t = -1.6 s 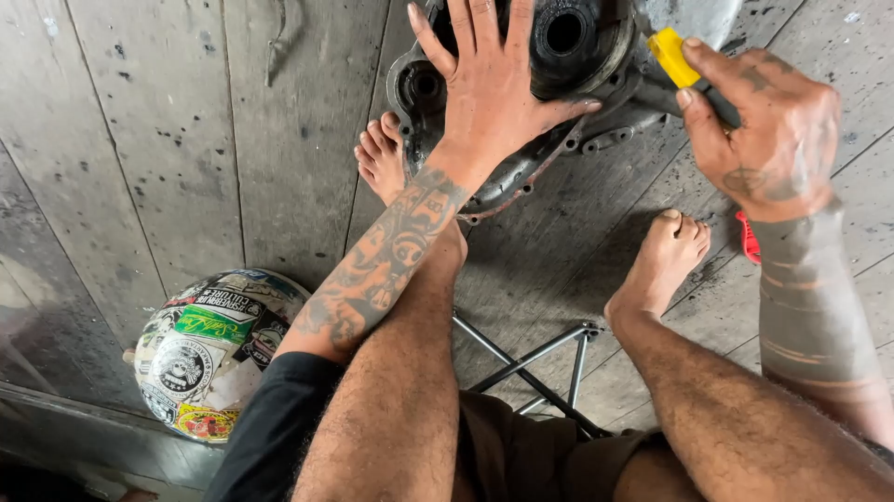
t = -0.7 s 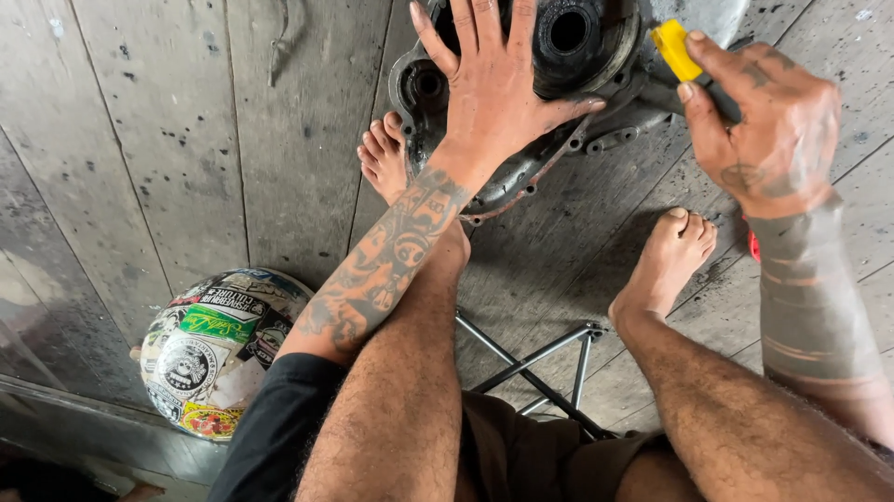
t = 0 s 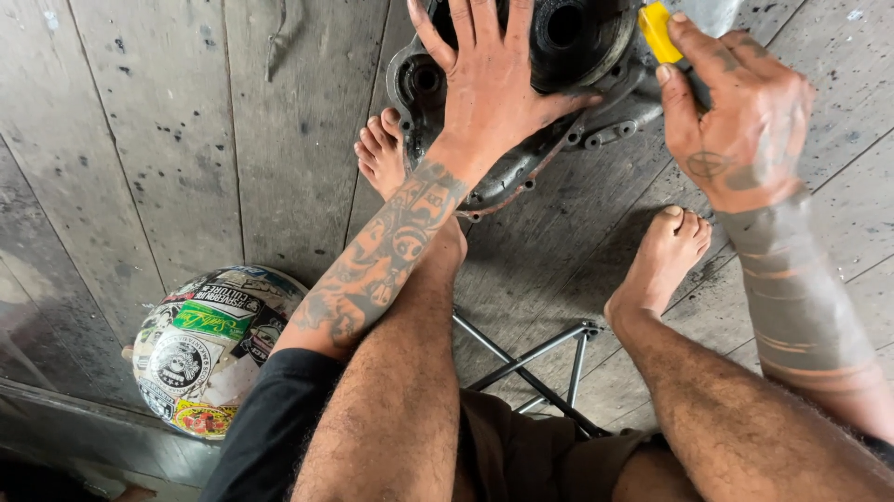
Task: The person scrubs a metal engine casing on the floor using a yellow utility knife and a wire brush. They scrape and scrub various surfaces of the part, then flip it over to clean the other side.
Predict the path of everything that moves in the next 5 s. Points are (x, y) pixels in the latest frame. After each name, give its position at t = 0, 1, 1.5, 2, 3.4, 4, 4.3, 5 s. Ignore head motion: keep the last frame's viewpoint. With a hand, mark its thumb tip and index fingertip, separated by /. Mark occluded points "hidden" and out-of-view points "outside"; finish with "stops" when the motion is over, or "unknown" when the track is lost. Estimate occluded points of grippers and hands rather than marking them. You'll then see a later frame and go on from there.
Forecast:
yellow utility knife: (672, 50) (673, 39) (668, 42) (666, 42) (681, 67) (684, 38) (675, 33) (670, 33)
left hand: (606, 96)/outside (607, 94)/outside (609, 92)/outside (607, 92)/outside (600, 110)/outside stops
right hand: (661, 63)/(679, 18) (670, 54)/(683, 10) (660, 59)/(681, 10) (655, 55)/(676, 12) (673, 83)/(690, 39) (676, 49)/(688, 0) (666, 48)/outside (662, 50)/outside

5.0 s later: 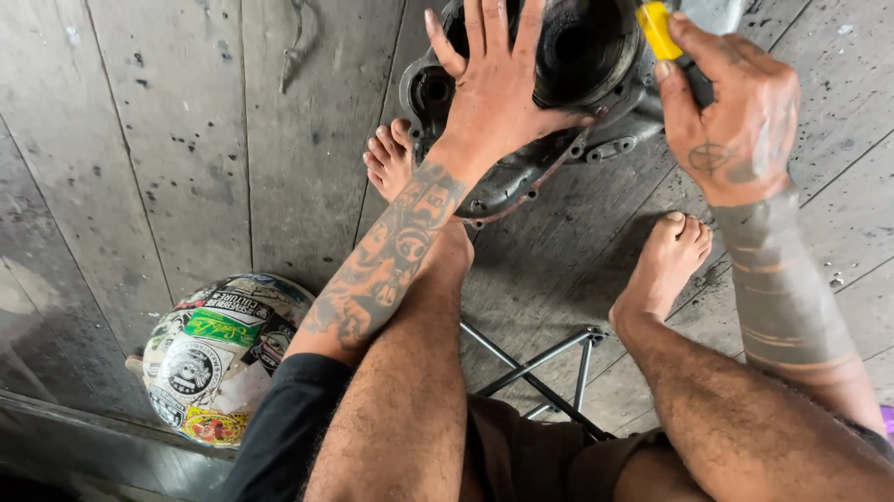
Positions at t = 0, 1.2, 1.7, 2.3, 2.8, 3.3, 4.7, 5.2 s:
yellow utility knife: (669, 49) (704, 25) (703, 20) (701, 15) (706, 50) (693, 42) (652, 31) (649, 24)
metal engine casing: (553, 78) (552, 84) (554, 81) (551, 84) (552, 82) (555, 82) (569, 65) (565, 65)
right hand: (662, 64)/(678, 17) (700, 31)/(713, 1) unknown

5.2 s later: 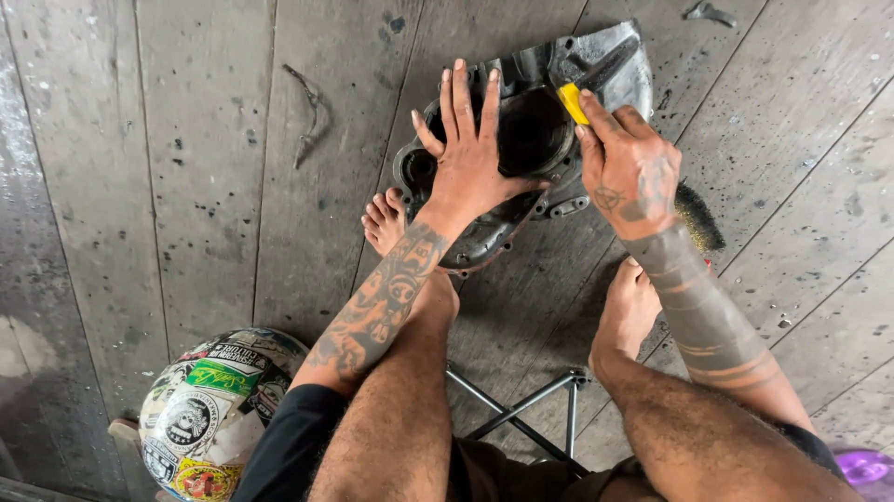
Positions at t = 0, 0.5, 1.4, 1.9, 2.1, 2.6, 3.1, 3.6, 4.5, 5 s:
yellow utility knife: (581, 113) (579, 103) (576, 85) (619, 78) (592, 95) (586, 97) (573, 117) (579, 119) (749, 89) (747, 99)
red-handled wire brush: (697, 223) (697, 223) (697, 223) (697, 223) (697, 223) (697, 223) (697, 223) (697, 223) (697, 223) (681, 236)
left hand: (557, 184)/(490, 78) (554, 185)/(489, 76) (554, 184)/(488, 78) (555, 184)/(490, 79) (556, 184)/(490, 79) (556, 184)/(490, 80) (558, 186)/(489, 80) (559, 185)/(489, 81) (542, 161)/(476, 68) (423, 144)/(407, 115)
right hand: (581, 128)/(589, 93) (579, 115)/(589, 83) (576, 100)/(588, 66) (619, 87)/(627, 60) (591, 104)/(604, 76) (586, 104)/(594, 75) (575, 130)/(578, 96) (577, 133)/(587, 99) (754, 109)/(793, 76) (690, 291)/(729, 266)

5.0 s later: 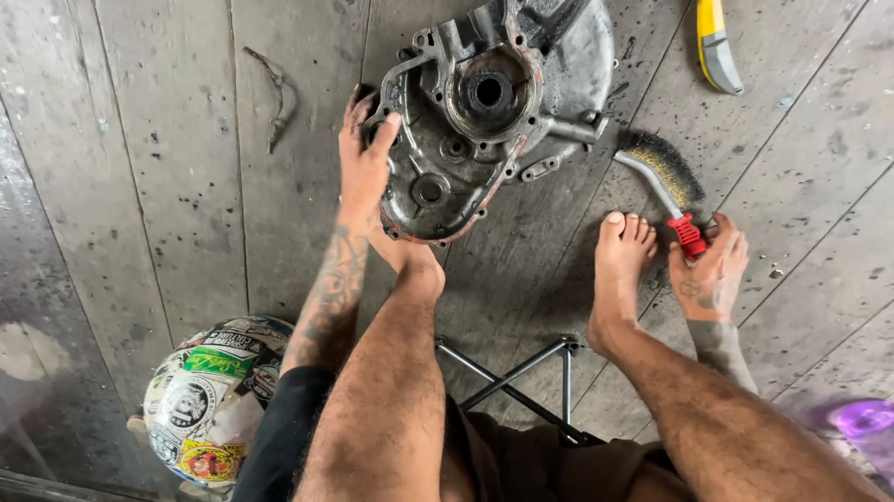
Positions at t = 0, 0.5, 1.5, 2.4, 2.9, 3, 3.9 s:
red-handled wire brush: (664, 191) (676, 187) (577, 39) (610, 90) (616, 98) (616, 82) (584, 222)
metal engine casing: (489, 114) (523, 115) (516, 115) (524, 134) (526, 133) (526, 123) (519, 158)
left hand: (387, 113)/(372, 86) (429, 116)/(416, 101) (483, 92)/(443, 39) (487, 101)/(455, 47) (491, 101)/(462, 44) (487, 96)/(456, 42) (501, 120)/(483, 61)
right hand: (677, 247)/(714, 218) (686, 240)/(686, 227) (613, 108)/(621, 64) (620, 157)/(627, 110) (623, 162)/(632, 116) (626, 149)/(632, 94) (619, 250)/(652, 201)

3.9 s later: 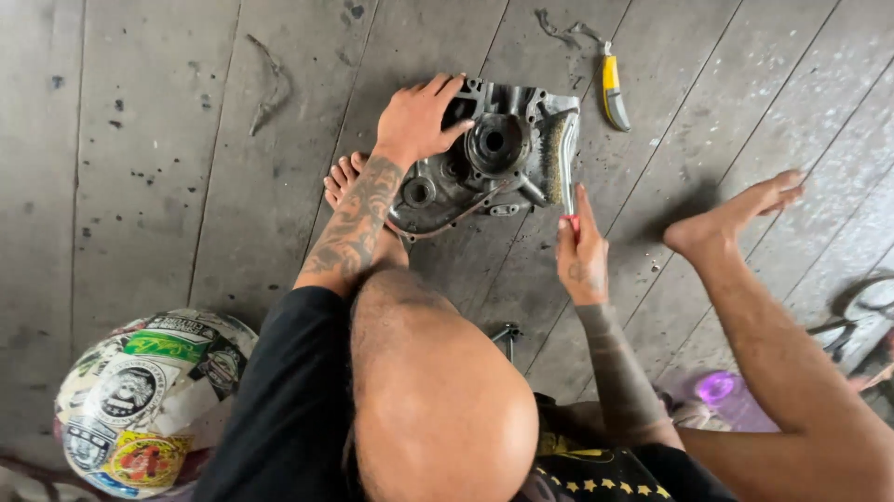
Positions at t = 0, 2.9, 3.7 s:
red-handled wire brush: (564, 170) (560, 130) (558, 136)
right hand: (563, 224)/(584, 188) (558, 159)/(571, 131) (562, 173)/(571, 143)

